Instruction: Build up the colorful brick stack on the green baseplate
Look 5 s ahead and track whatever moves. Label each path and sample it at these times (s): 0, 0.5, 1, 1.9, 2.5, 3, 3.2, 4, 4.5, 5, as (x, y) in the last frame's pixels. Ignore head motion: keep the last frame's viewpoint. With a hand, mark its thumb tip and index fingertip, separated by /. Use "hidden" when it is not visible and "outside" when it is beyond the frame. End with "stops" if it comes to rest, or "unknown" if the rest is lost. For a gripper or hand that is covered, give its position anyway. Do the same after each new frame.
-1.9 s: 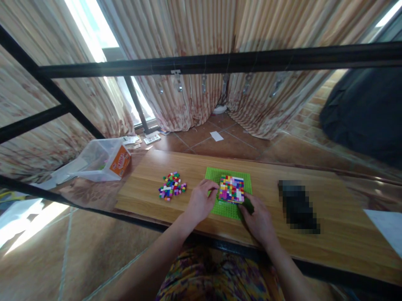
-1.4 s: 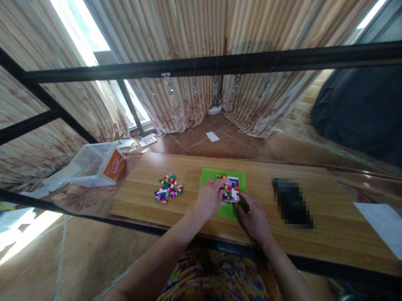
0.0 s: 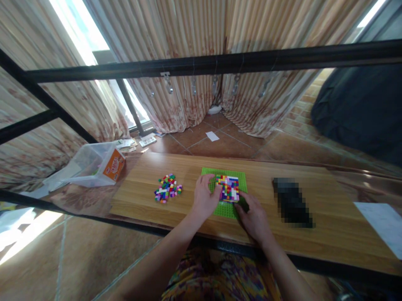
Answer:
left hand: (218, 186)/(216, 178) (222, 186)/(217, 177) (224, 187)/(217, 180) (179, 194)/(181, 192) (223, 193)/(228, 192) (228, 191)/(231, 192) (228, 191)/(231, 192) (228, 187)/(227, 180) (224, 186)/(224, 177) (224, 187)/(223, 178)

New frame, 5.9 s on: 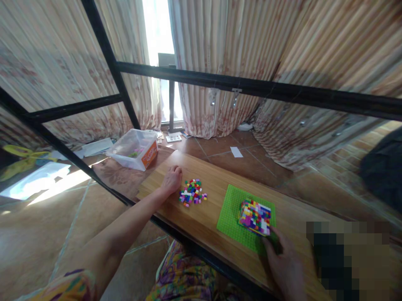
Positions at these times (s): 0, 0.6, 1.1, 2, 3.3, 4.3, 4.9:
pile of loose colorful bricks: (192, 192) (189, 193) (196, 193) (211, 201) stops
small pink brick: hidden hidden hidden hidden hidden (231, 211) (285, 229)
left hand: (181, 173)/(183, 172) (183, 174)/(184, 173) (179, 172)/(183, 173) (180, 172)/(183, 173) (194, 187)/(192, 175) (199, 187)/(197, 178) (199, 185)/(196, 178)
right hand: (266, 240)/(270, 230) (192, 188)/(194, 181) (183, 193)/(182, 187) (179, 187)/(183, 181) (217, 201)/(213, 196) (232, 213)/(227, 211) (288, 232)/(285, 227)

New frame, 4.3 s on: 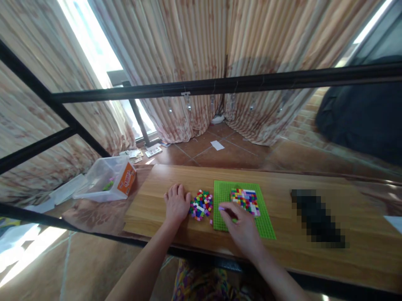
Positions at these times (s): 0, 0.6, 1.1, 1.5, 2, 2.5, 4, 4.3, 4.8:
small pink brick: (221, 208) (271, 206) (259, 202) (246, 198) (247, 196) (246, 196) hidden hidden hidden
small pink brick: (211, 222) (211, 222) (211, 222) (211, 222) (211, 222) (211, 222) (210, 220) (216, 226) (260, 205)
right hand: (222, 210)/(218, 209) (274, 208)/(271, 203) (262, 206)/(257, 202) (249, 200)/(246, 198) (247, 198)/(247, 192) (247, 197)/(246, 192) (211, 221)/(211, 224) (218, 226)/(215, 227) (262, 208)/(259, 206)

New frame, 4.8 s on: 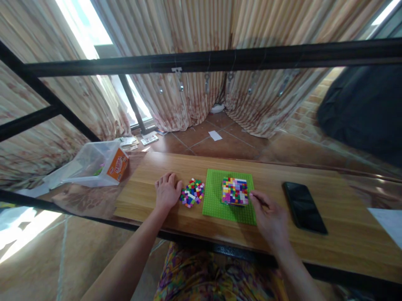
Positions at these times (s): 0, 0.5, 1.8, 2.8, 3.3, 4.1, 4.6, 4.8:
small pink brick: (250, 195) (242, 188) hidden hidden hidden hidden hidden hidden
right hand: (251, 197)/(249, 195) (242, 190)/(241, 187) unknown

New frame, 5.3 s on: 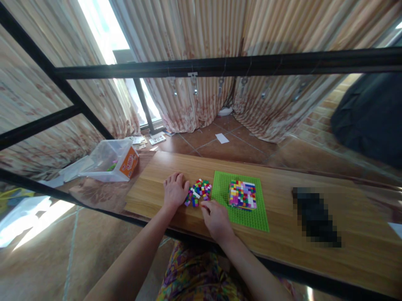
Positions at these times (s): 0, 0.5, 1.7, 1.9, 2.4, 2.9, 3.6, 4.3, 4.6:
small lilac brick: (202, 205) (211, 211) (252, 192) (251, 191) hidden hidden hidden hidden hidden
small red brick: hidden hidden hidden hidden hidden hidden hidden (199, 205) (218, 205)
right hand: (205, 207)/(199, 208) (210, 211)/(210, 212) (253, 192)/(251, 191) (251, 192)/(251, 191) (260, 192)/(258, 191) (253, 190)/(253, 188) (248, 194)/(247, 192) (201, 206)/(198, 207) (220, 208)/(215, 206)

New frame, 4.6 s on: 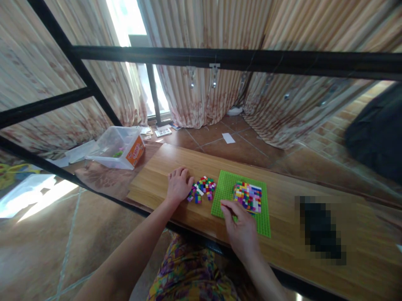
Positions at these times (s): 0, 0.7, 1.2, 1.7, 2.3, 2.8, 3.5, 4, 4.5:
small red brick: (222, 204) (261, 198) (261, 199) (260, 195) (258, 193) hidden hidden hidden hidden
white brick: hidden hidden hidden hidden hidden (201, 191) (196, 187) (199, 190) (206, 201)
right hand: (224, 207)/(219, 205) (263, 200)/(260, 193) (262, 200)/(263, 193) (261, 195)/(261, 192) (258, 193)/(258, 191) (258, 197)/(255, 194) (198, 195)/(195, 196) (198, 192)/(197, 194) (208, 195)/(207, 193)

